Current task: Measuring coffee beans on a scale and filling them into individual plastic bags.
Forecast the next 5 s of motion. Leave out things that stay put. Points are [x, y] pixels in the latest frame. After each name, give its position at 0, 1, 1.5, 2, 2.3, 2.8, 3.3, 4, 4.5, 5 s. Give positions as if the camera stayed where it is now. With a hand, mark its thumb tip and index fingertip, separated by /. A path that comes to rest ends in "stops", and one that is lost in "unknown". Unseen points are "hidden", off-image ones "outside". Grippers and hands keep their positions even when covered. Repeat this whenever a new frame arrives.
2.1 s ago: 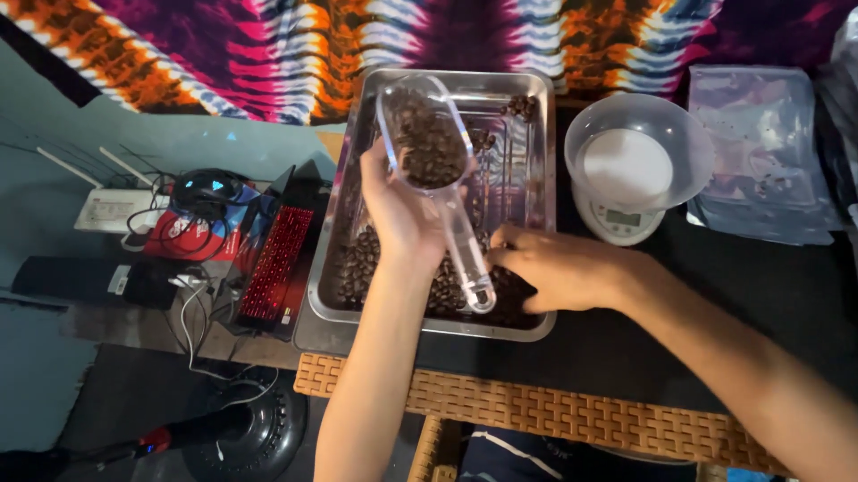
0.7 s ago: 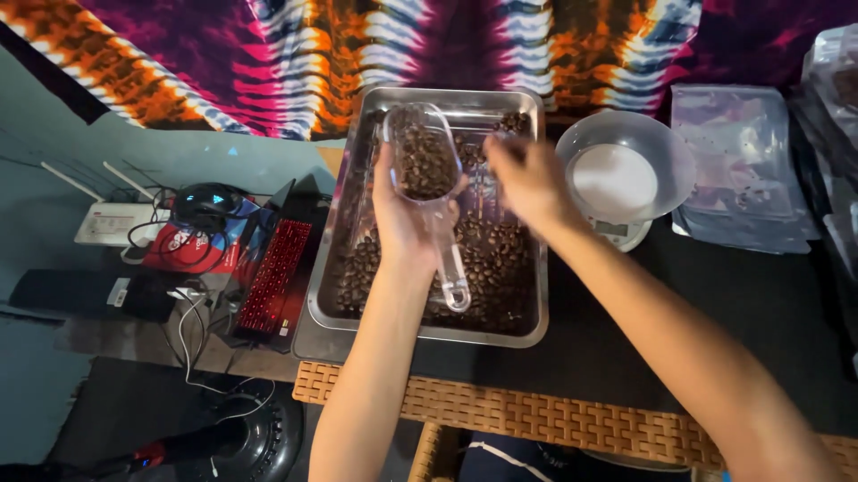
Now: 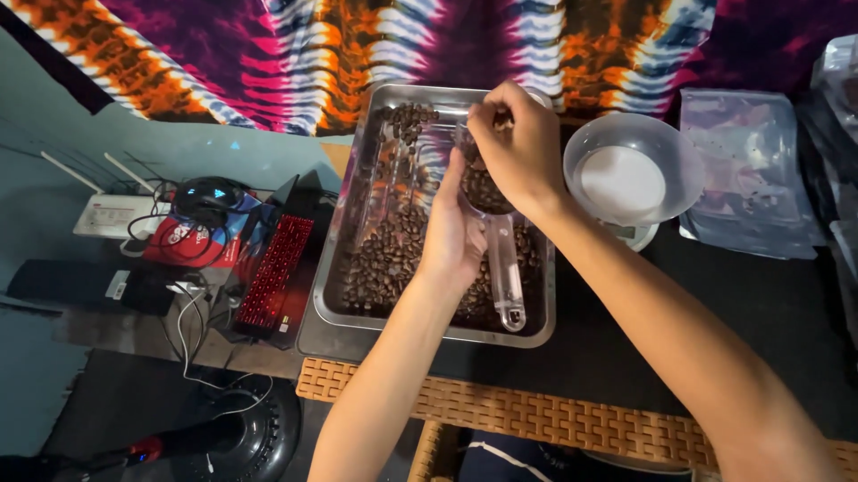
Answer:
clear plastic scoop: [495, 201] [495, 185] [636, 200] [756, 196] [816, 188] [819, 185] [794, 184] stops
left hand: [463, 151]/[500, 147] [453, 153]/[495, 131] [583, 200]/[575, 170] [567, 230]/[556, 195] [592, 263]/[605, 200] [612, 256]/[616, 195] [603, 312]/[590, 235] [587, 284]/[573, 229] [584, 253]/[570, 224] [584, 253]/[572, 224]
right hand: [475, 110]/[481, 122] [547, 183]/[540, 137] [610, 217]/[666, 149] [760, 216]/[782, 152] [837, 196]/[851, 152] [835, 195]/[856, 150] [784, 192]/[831, 147] [760, 191]/[815, 148] [772, 187]/[815, 149] [775, 186]/[820, 146]

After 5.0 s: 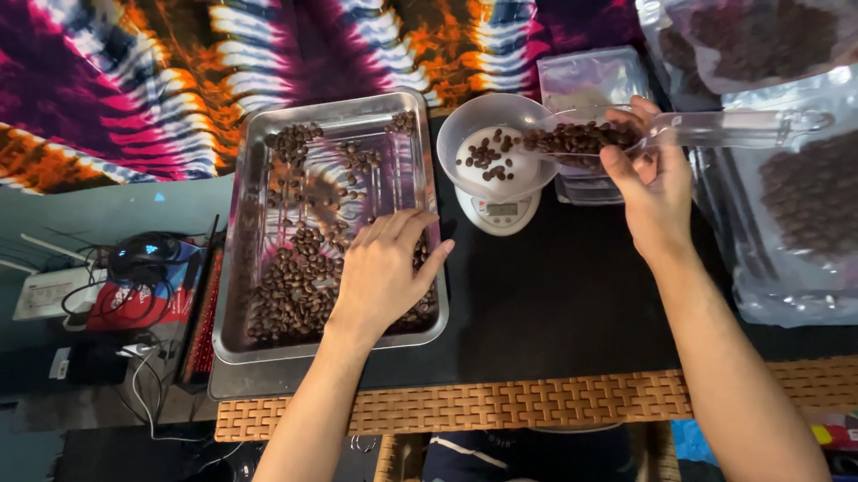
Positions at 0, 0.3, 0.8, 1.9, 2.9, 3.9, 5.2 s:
clear plastic scoop: [627, 137] [619, 140] [606, 145] [514, 189] [376, 220] stops
stack of filled coffee bean pouches: [802, 204] [802, 204] [802, 204] [802, 204] [600, 276] [636, 327] [669, 311]
left hand: [448, 245]/[434, 219] [449, 246]/[435, 219] [450, 245]/[435, 219] [483, 169]/[481, 168] [346, 187]/[343, 211] [603, 301]/[571, 270] [675, 290]/[630, 253]
right hand: [596, 147]/[630, 100] [587, 153]/[618, 104] [577, 160]/[613, 106] [454, 220]/[528, 178] [557, 288]/[591, 240] [676, 306]/[705, 258] [682, 297]/[752, 263]

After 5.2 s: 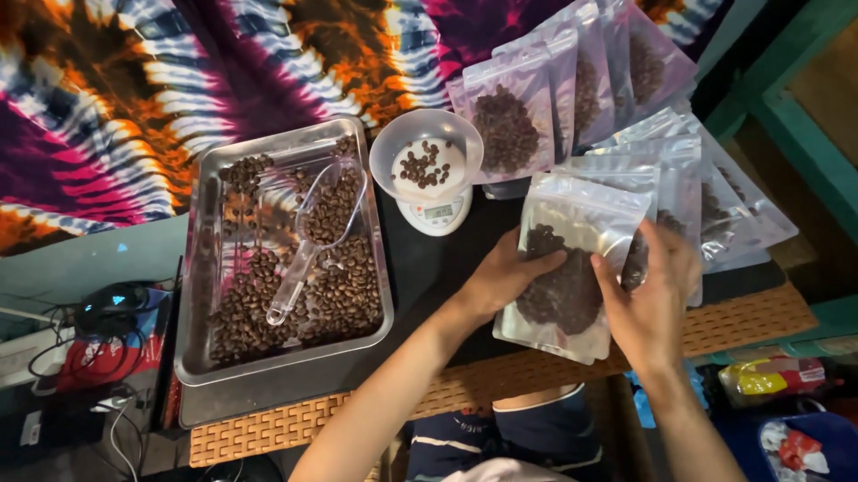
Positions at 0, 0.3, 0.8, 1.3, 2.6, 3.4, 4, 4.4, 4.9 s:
stack of filled coffee bean pouches: [570, 270] [587, 265] [532, 286] [518, 296] [516, 292] [516, 285] [507, 284] [503, 287] [513, 282]
small pile of filled coffee bean pouches: [704, 204] [704, 204] [704, 204] [704, 204] [704, 204] [704, 204] [704, 204] [679, 213] [688, 216]
left hand: [579, 254]/[551, 231] [585, 250]/[561, 230] [518, 314]/[481, 260] [525, 337]/[498, 267] [522, 321]/[490, 254] [523, 365]/[518, 268] [524, 375]/[524, 273] [498, 365]/[425, 289] [471, 322]/[421, 282]
right hand: [596, 261]/[645, 224] [602, 251]/[666, 212] [525, 301]/[550, 252] [643, 242]/[680, 209] [600, 291]/[553, 233] [571, 296]/[540, 294] [676, 210]/[747, 159] [702, 210]/[768, 181] [716, 217]/[724, 196]

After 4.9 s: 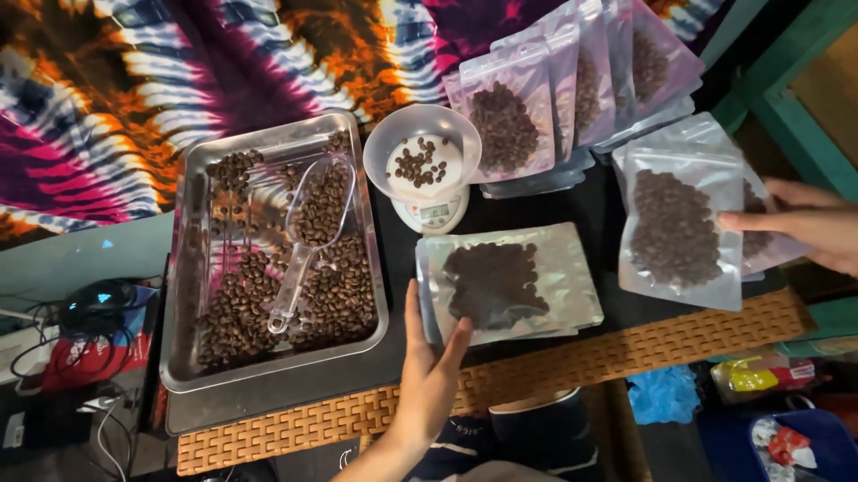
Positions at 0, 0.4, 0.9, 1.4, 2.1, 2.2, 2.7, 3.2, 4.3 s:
stack of filled coffee bean pouches: [507, 284] [544, 271] [571, 256] [558, 235] [569, 233] [566, 231] [557, 232] stops
small pile of filled coffee bean pouches: [686, 218] [710, 215] [679, 198] [679, 198] [682, 202] [680, 202] [684, 194] stops
clear pouch of coffee beans: [507, 116] [507, 116] [507, 116] [507, 116] [507, 116] [507, 116] [507, 116] [499, 113] [538, 119]
left hand: [463, 325]/[412, 283] [492, 302]/[448, 271] [519, 271]/[466, 250] [528, 260]/[474, 220] [541, 254]/[482, 222] [541, 257]/[482, 221] [528, 260]/[490, 213] [514, 251]/[491, 213] [477, 239]/[464, 181]
right hand: [713, 218]/[721, 197] [740, 194]/[746, 152] [654, 264]/[672, 214] [599, 297]/[574, 247] [701, 189]/[755, 152] [697, 174]/[767, 129] [512, 130]/[561, 84] [518, 114]/[547, 107] [561, 149]/[569, 131]

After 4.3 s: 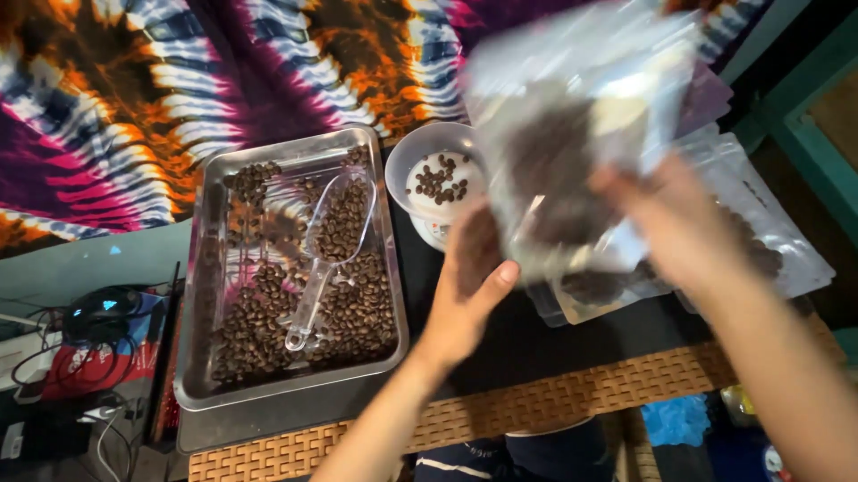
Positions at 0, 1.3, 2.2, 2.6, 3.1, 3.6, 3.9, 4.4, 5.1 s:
clear pouch of coffee beans: [570, 147] [454, 234] [576, 203] [602, 236] [609, 259] stops
clear pouch of coffee beans: [630, 94] [596, 89] [749, 200] [744, 199] [744, 198] [721, 198] stops
bunch of clear coffee bean pouches: [704, 94] [704, 94] [704, 94] [704, 94] [704, 94] [704, 94] [640, 52] [636, 49] [633, 40]
left hand: [511, 268]/[494, 207] [465, 254]/[444, 224] [565, 200]/[523, 165] [615, 217]/[589, 181] [609, 247]/[563, 223] [598, 262]/[588, 237] [514, 284]/[504, 272] [493, 271]/[488, 263] [497, 259]/[492, 252]
right hand: [594, 178]/[598, 158] [621, 89]/[638, 72] [772, 175]/[778, 133] [751, 176]/[755, 145] [750, 151]/[753, 137] [648, 83]/[702, 58] [640, 101]/[702, 60] [645, 93]/[703, 50] [648, 84]/[686, 42]

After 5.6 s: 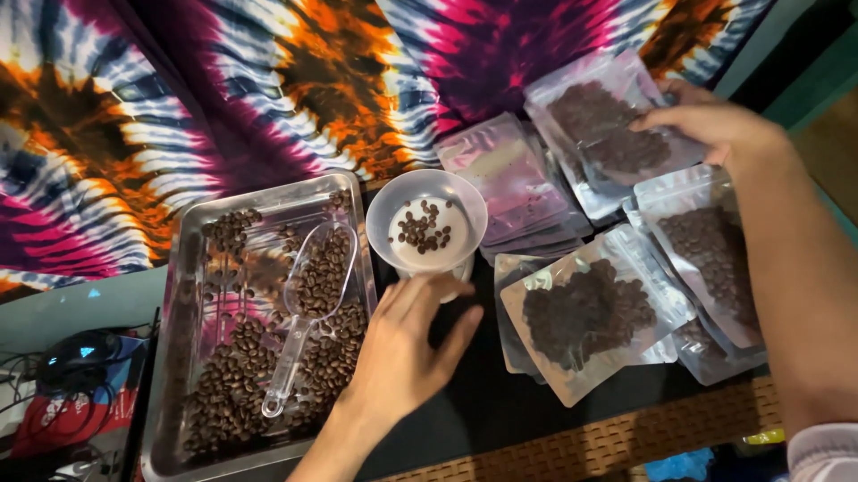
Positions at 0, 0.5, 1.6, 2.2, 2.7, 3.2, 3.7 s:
bunch of clear coffee bean pouches: [607, 129] [637, 89] [724, 131] [806, 222] outside [800, 236] [780, 249]
silver-backed coffee bean pouches: hidden [588, 132] [649, 167] [671, 218] [666, 193] [629, 288] [627, 302]
left hand: [479, 314]/[468, 290] [554, 164]/[518, 143] [682, 152]/[657, 121] [742, 228]/[696, 196] [668, 191]/[617, 182] [622, 261]/[590, 242] [630, 278]/[568, 273]
right hand: [632, 129]/[659, 81] [656, 102]/[662, 63] [716, 130]/[714, 88] [786, 214]/[778, 195] [848, 199]/outside [821, 224]/[806, 193] [776, 233]/[765, 190]

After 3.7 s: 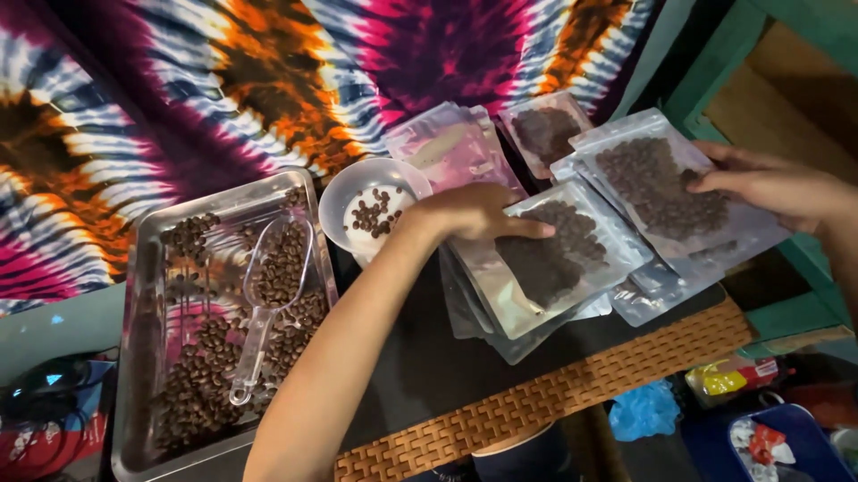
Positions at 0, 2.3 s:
bunch of clear coffee bean pouches: [670, 190] [625, 197]
left hand: [553, 232]/[505, 237] [462, 293]/[430, 280]

